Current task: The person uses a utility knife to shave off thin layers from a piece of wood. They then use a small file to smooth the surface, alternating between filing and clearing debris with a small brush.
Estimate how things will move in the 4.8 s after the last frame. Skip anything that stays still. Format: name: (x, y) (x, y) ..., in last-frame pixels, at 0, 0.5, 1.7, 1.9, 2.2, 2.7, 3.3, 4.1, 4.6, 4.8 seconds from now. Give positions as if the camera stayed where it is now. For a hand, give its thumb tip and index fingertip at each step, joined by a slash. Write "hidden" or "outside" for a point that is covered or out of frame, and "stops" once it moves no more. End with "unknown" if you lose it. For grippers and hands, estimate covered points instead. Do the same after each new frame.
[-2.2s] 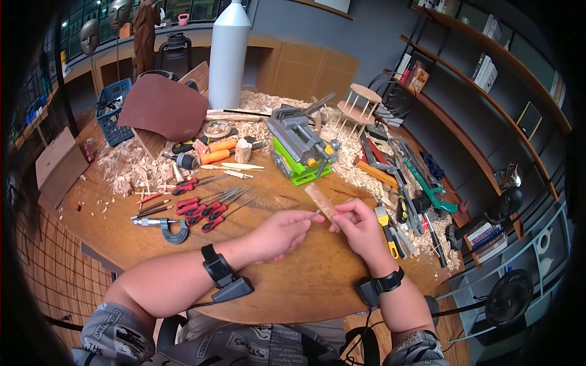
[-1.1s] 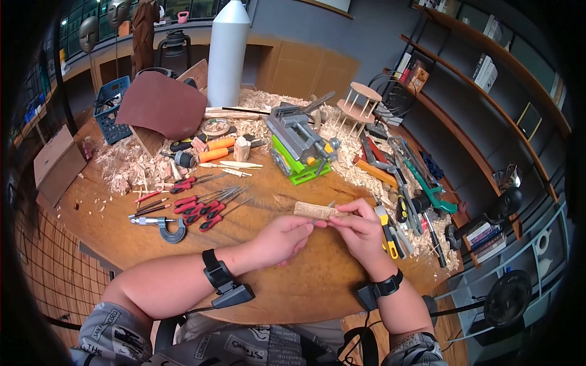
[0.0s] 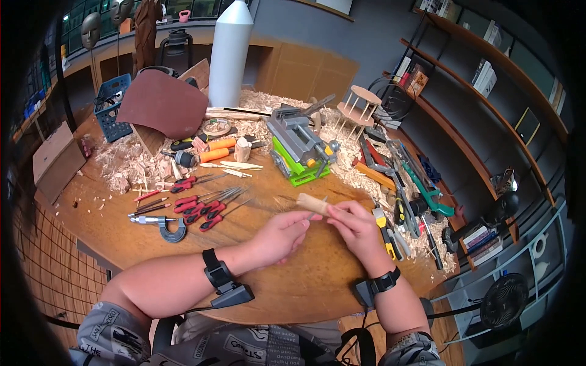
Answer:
small flat piece of wood: (321, 208) (336, 206) (325, 211) (330, 210) (341, 203) (341, 200) (331, 209) (359, 218) (353, 226) (350, 218)
small needle file with red handle: (316, 213) (312, 201) (315, 221) (313, 217) (307, 188) (306, 201) (302, 202) (316, 219) (315, 227) (316, 224)
left hand: (309, 224)/(322, 221) (304, 214)/(319, 208) (310, 228)/(319, 217) (307, 223)/(318, 213) (297, 207)/(306, 190) (300, 216)/(308, 203) (296, 214)/(301, 200) (307, 230)/(316, 223) (309, 235)/(313, 244) (308, 234)/(313, 243)
right hand: (330, 222)/(328, 207) (345, 217)/(342, 205) (335, 221)/(330, 207) (336, 222)/(333, 208) (351, 213)/(346, 204) (353, 212)/(351, 199) (338, 223)/(334, 213) (346, 219)/(348, 210) (338, 226)/(339, 220) (338, 218)/(340, 213)

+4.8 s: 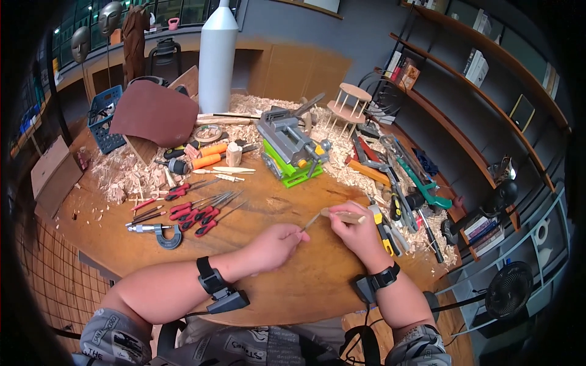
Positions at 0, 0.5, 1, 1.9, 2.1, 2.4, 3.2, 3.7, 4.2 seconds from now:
small flat piece of wood: (343, 216) (341, 225) (330, 226) (332, 226) (339, 225) (333, 225) (341, 221) (332, 224) (345, 212)
small needle file with red handle: (309, 224) (306, 226) (306, 229) (304, 227) (305, 211) (304, 214) (302, 213) (301, 216) (303, 211)
left hand: (302, 235)/(307, 243) (301, 235)/(301, 235) (301, 237)/(301, 236) (301, 231)/(302, 233) (298, 220)/(300, 222) (299, 221)/(300, 222) (297, 224)/(297, 223) (296, 226)/(297, 222) (298, 222)/(299, 217)
right hand: (331, 217)/(332, 212) (331, 230)/(330, 219) (322, 230)/(321, 223) (324, 228)/(324, 221) (330, 228)/(330, 221) (326, 228)/(326, 222) (332, 224)/(332, 216) (327, 228)/(324, 218) (336, 215)/(337, 209)

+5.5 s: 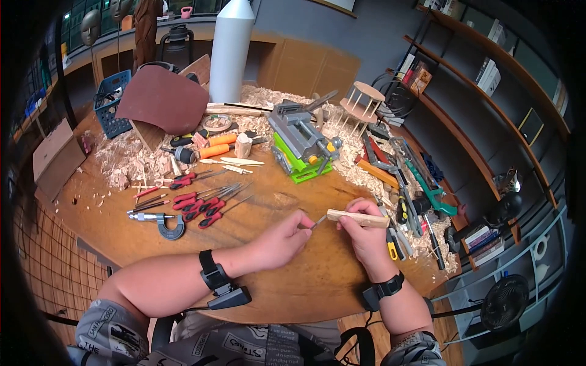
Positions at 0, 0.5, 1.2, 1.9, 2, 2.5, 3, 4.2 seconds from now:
small flat piece of wood: (357, 219) (345, 224) (341, 227) (341, 229) (339, 229) (340, 228) (348, 226) (355, 211)
right hand: (341, 219)/(347, 211) (327, 225)/(329, 213) (326, 227)/(328, 218) (328, 225)/(331, 213) (325, 226)/(327, 213) (329, 229)/(329, 219) (333, 220)/(336, 210) (342, 213)/(346, 205)

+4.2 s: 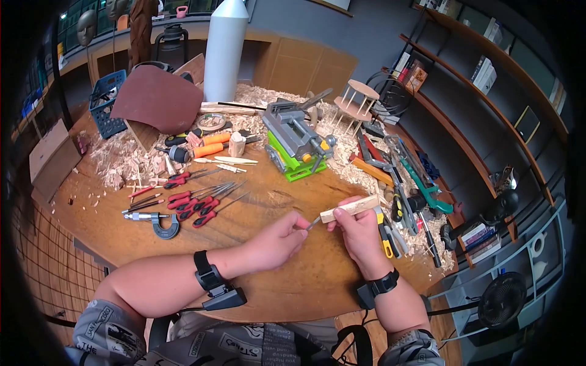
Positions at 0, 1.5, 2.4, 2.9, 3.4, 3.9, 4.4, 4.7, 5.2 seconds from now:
small flat piece of wood: (349, 209) (335, 220) (336, 209) (327, 211) (344, 204) (352, 203) (320, 212) (343, 208) (333, 215)
small needle file with red handle: (313, 223) (317, 218) (303, 203) (306, 204) (297, 187) (304, 205) (304, 205) (306, 207) (308, 214)
left hand: (307, 233)/(308, 232) (306, 229)/(310, 224) (298, 214)/(300, 211) (299, 213)/(301, 211) (289, 202)/(291, 201) (298, 215)/(300, 213) (301, 217)/(303, 215) (300, 218)/(302, 216) (303, 225)/(303, 225)
right hand: (336, 210)/(339, 203) (322, 227)/(314, 221) (336, 215)/(338, 199) (328, 216)/(330, 201) (346, 207)/(337, 206) (356, 202)/(346, 197) (323, 221)/(325, 208) (340, 212)/(342, 203) (333, 216)/(335, 198)

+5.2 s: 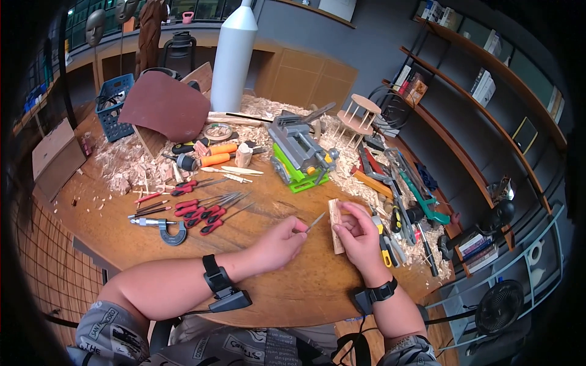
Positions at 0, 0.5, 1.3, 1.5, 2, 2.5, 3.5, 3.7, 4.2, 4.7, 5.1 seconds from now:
small flat piece of wood: (336, 226) (329, 226) (326, 219) (331, 219) (319, 217) (317, 215) (335, 209) (324, 218) (340, 216) (316, 216) (315, 213)
small needle file with red handle: (312, 224) (314, 230) (318, 229) (298, 195) (314, 224) (314, 224) (311, 216) (309, 210) (309, 208) (315, 225) (318, 230)
left hand: (307, 235)/(307, 234) (309, 237)/(310, 236) (313, 235)/(316, 234) (293, 207)/(297, 206) (309, 230)/(310, 229) (309, 228)/(312, 228) (306, 224)/(309, 224) (304, 217)/(307, 217) (304, 219)/(307, 216) (308, 230)/(312, 228) (314, 236)/(316, 236)
right hand: (336, 227)/(339, 210) (327, 231)/(329, 216) (330, 234)/(327, 217) (332, 231)/(332, 214) (324, 233)/(322, 214) (326, 232)/(326, 215) (337, 230)/(340, 213) (332, 234)/(330, 218) (343, 234)/(344, 219) (327, 231)/(326, 213) (330, 228)/(328, 213)

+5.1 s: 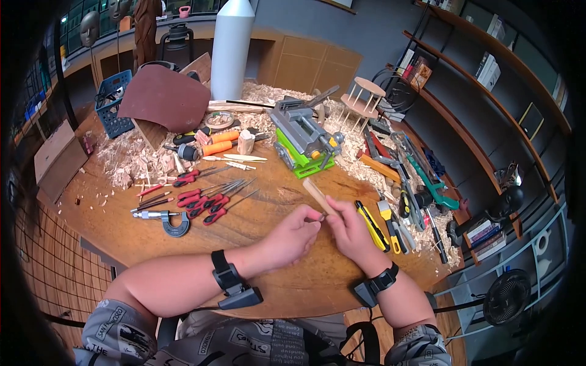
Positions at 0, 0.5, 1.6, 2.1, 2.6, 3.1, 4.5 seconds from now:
small flat piece of wood: (320, 199) (332, 203) (320, 204) (325, 202) (319, 200) (308, 189) (326, 187)
small needle file with red handle: (324, 216) (313, 191) (316, 209) (315, 202) (312, 206) (306, 200) (303, 185)
left hand: (320, 222)/(322, 222) (305, 203)/(310, 202) (313, 214)/(315, 214) (309, 208)/(312, 208) (307, 211)/(310, 211) (303, 204)/(304, 205) (298, 190)/(300, 190)
right hand: (336, 214)/(334, 198) (339, 218)/(335, 204) (330, 220)/(326, 202) (333, 218)/(329, 201) (329, 217)/(329, 215) (317, 200)/(317, 206) (334, 201)/(336, 200)

